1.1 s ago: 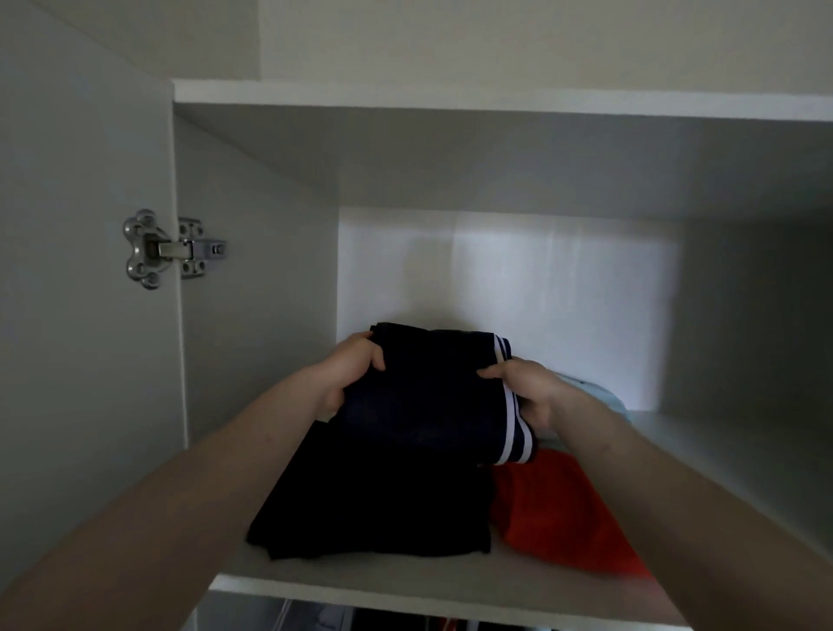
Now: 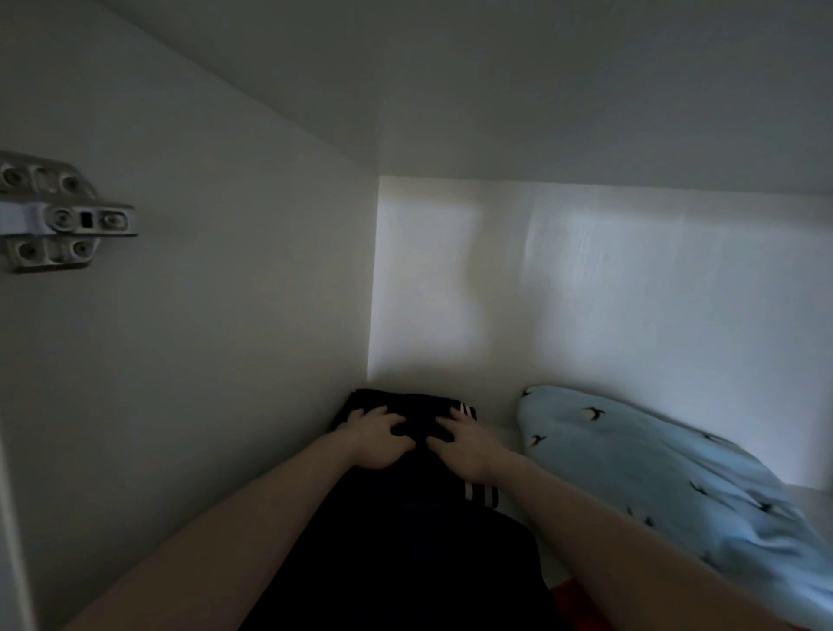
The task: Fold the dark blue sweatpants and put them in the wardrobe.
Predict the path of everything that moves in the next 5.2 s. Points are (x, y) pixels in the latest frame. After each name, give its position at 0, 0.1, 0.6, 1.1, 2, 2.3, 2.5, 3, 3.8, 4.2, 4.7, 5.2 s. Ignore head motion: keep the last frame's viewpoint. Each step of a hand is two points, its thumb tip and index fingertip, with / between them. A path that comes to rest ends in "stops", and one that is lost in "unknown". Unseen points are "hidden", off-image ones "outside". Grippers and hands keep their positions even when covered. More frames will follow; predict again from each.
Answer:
white wardrobe door: outside outside outside outside outside outside outside outside outside (378, 541) (371, 509) (405, 504)
left hand: (420, 439)/(400, 417) (419, 456)/(399, 433) (439, 423)/(433, 400) (455, 533)/(436, 509) unknown
right hand: (426, 434)/(439, 411) (428, 447)/(443, 431) (478, 429)/(480, 397) (542, 517)/(548, 462) unknown

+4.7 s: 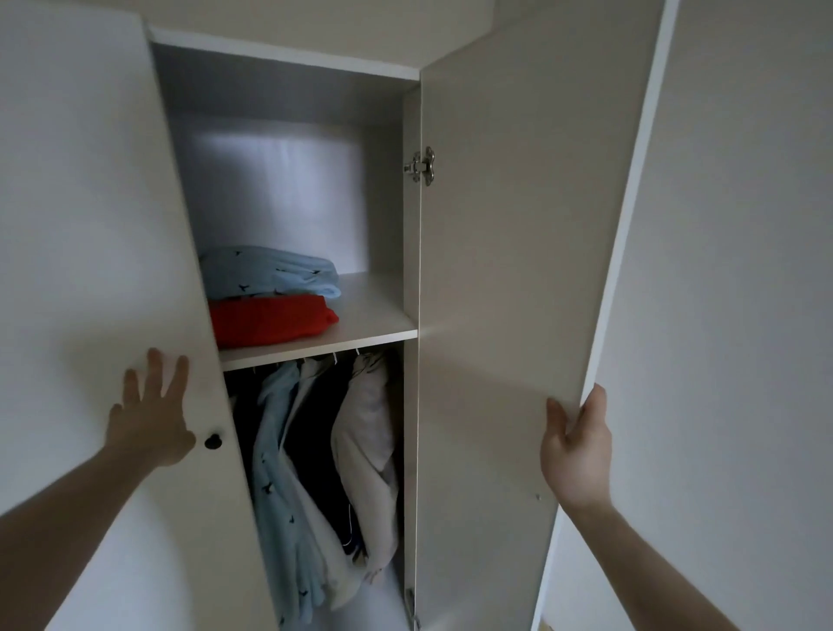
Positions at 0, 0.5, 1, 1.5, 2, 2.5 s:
white wardrobe door: (98, 338) (126, 332) (87, 347) (108, 342) (97, 334) (101, 336)
white wardrobe door: (510, 332) (486, 344) (418, 322) (371, 313) (367, 303) (365, 302)
left hand: (188, 435)/(181, 353) (216, 431)/(186, 350) (122, 379)/(103, 285) (110, 373)/(56, 272) stops
right hand: (559, 406)/(569, 411) (513, 417)/(514, 413) (360, 445)/(388, 382) (239, 404)/(275, 352) (222, 381)/(253, 328) (221, 376)/(250, 324)

